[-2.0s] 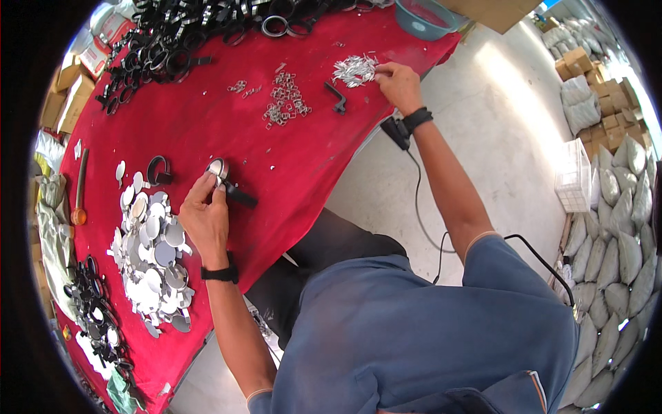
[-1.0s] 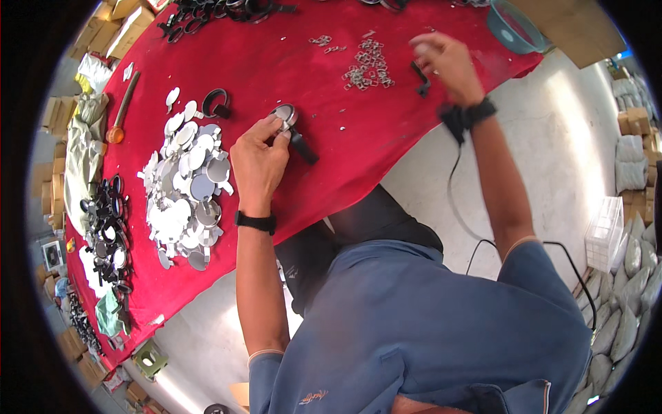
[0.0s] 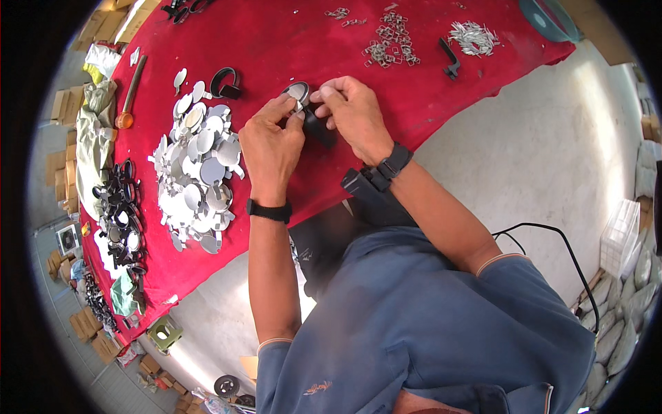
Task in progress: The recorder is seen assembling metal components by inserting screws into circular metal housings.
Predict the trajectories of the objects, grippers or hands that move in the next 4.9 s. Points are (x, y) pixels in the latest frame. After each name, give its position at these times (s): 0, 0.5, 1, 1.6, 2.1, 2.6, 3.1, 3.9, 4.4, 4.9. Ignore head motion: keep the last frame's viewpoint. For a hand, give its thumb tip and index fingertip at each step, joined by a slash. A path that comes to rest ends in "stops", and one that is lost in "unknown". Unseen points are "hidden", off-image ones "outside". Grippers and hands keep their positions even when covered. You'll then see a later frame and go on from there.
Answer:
black L-shaped hand tool: (450, 58) (450, 58) (450, 58) (450, 58) (450, 58) (450, 58) (450, 58) (450, 58) (450, 58) (451, 42)
right hand: (318, 93)/(316, 96) (317, 106)/(309, 102) (317, 98)/(309, 92) (313, 101)/(306, 96) (315, 103)/(307, 99) (309, 105)/(313, 101) (317, 124)/(299, 109) (319, 128)/(307, 100) (324, 129)/(311, 103) (441, 40)/(447, 30)

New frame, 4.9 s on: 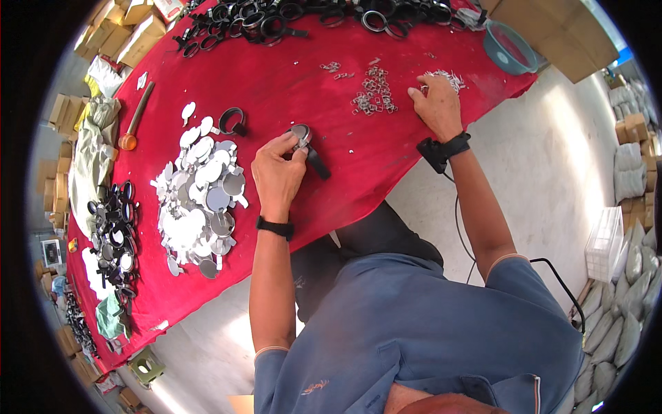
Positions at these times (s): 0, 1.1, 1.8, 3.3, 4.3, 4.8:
black ring housing with handle and metal band: (308, 149) (311, 140) (288, 167) hidden hidden hidden
black ring housing with handle and metal band: (233, 122) (233, 122) (233, 122) (312, 135) (313, 133) (306, 134)
round metal lid with tab: (299, 134) (307, 129) (294, 149) hidden hidden hidden
round metal lid with tab: hidden hidden hidden hidden (210, 209) (312, 184)
black L-shaped hand tool: (423, 90) hidden (387, 103) (422, 95) stops
left hand: (302, 150)/(297, 137) (316, 146)/(309, 129) (293, 195)/(284, 146) (319, 177)/(318, 167) (203, 207)/(202, 203) (308, 163)/(311, 163)
right hand: (414, 90)/(420, 80) (316, 145)/(328, 140) (395, 100)/(392, 101) (315, 147)/(317, 158) (337, 143)/(342, 122) (327, 168)/(319, 160)

